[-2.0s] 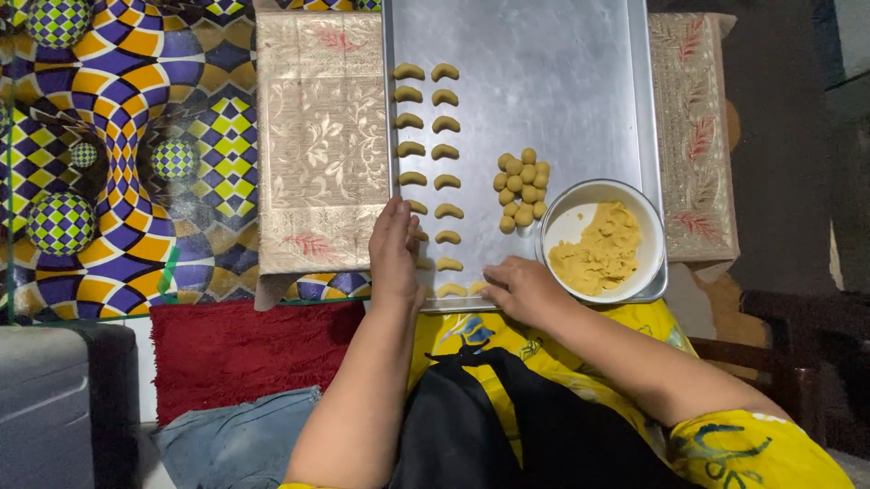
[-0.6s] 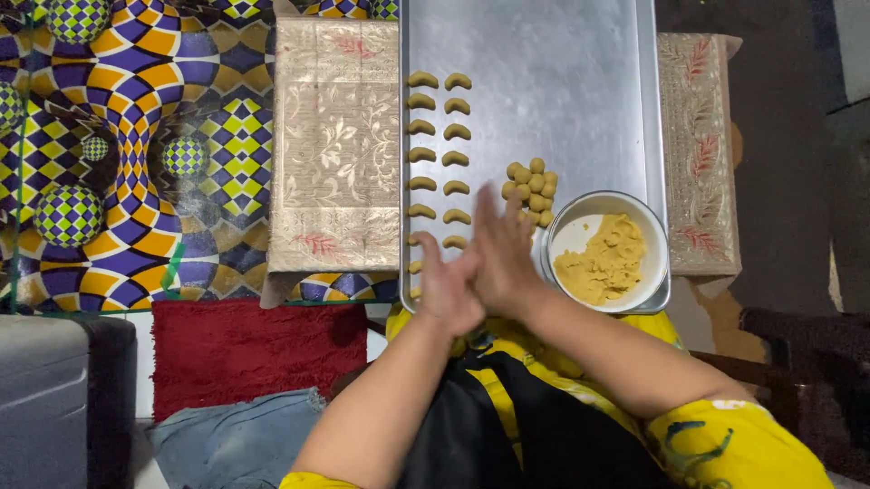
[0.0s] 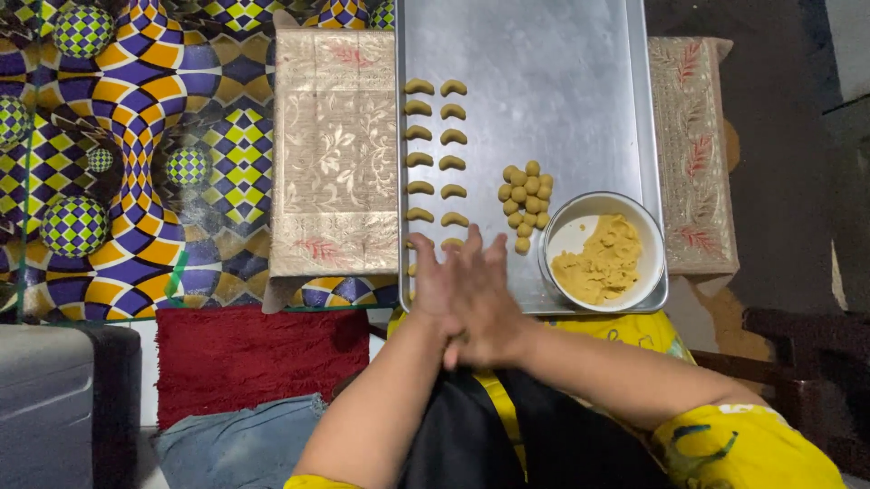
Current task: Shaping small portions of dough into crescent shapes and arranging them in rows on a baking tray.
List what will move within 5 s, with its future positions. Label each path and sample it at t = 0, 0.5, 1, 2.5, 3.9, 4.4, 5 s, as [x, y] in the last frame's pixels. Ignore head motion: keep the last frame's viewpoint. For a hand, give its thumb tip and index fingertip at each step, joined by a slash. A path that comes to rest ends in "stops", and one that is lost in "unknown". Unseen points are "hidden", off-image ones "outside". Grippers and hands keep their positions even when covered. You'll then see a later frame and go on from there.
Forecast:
left hand: [406, 237]/[484, 220] [411, 233]/[502, 230] [425, 231]/[492, 228] [431, 233]/[510, 238] [401, 232]/[472, 233] [409, 242]/[482, 220] [416, 239]/[482, 226]
right hand: [440, 347]/[449, 252] [463, 270]/[485, 197] [432, 292]/[462, 222] [451, 289]/[464, 214] [441, 337]/[447, 251] [446, 286]/[475, 211] [431, 335]/[455, 241]

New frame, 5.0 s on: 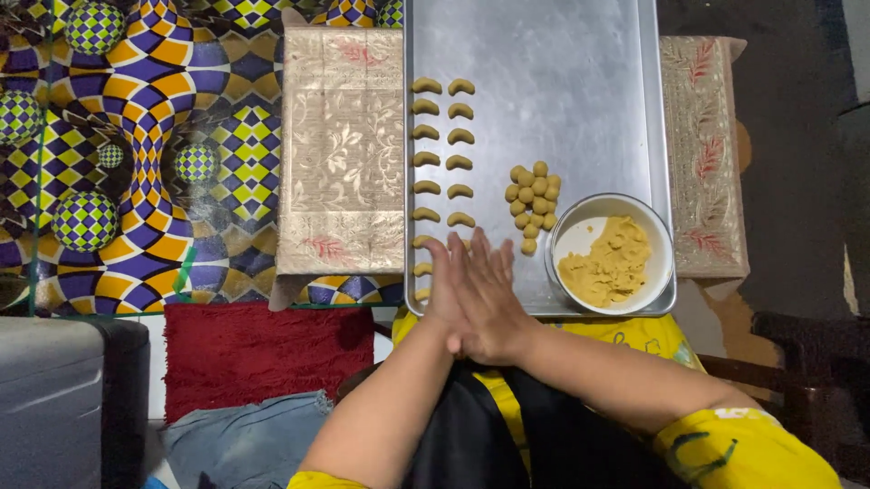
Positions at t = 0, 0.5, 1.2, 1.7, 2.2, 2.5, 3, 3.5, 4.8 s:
left hand: [422, 237]/[489, 225] [411, 239]/[486, 218] [419, 238]/[487, 221] [409, 239]/[484, 210] [422, 245]/[479, 211] [414, 234]/[486, 197] [419, 244]/[479, 213] [419, 234]/[484, 208] [405, 240]/[465, 219]
right hand: [436, 334]/[461, 240] [458, 294]/[477, 222] [443, 332]/[460, 241] [461, 279]/[486, 213] [457, 288]/[495, 200] [459, 279]/[498, 197] [457, 290]/[491, 208] [449, 321]/[471, 227] [471, 288]/[473, 264]

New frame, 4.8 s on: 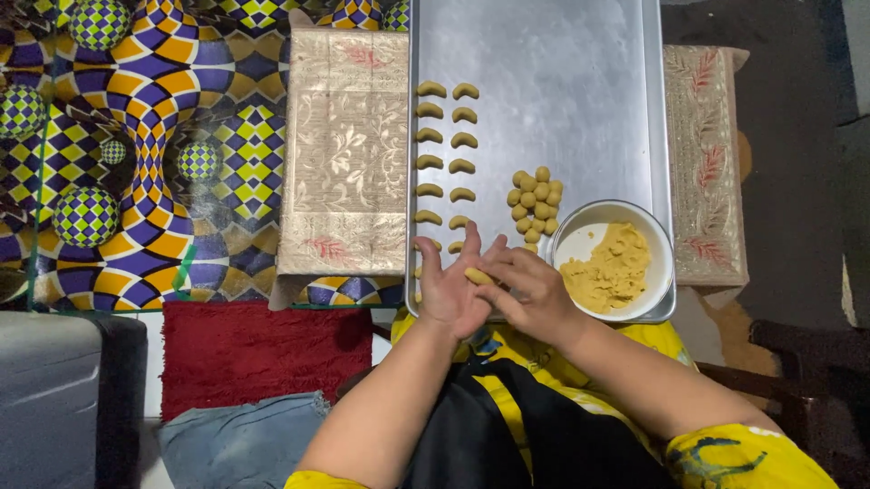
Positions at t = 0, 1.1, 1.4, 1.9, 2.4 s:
left hand: [408, 240]/[468, 220] [417, 210]/[416, 204] [420, 211]/[424, 206] [416, 212]/[430, 209] [413, 213]/[431, 211]
right hand: [473, 289]/[475, 265] [492, 280]/[494, 274] [490, 275]/[494, 268] [485, 272]/[492, 263] [504, 272]/[508, 257]

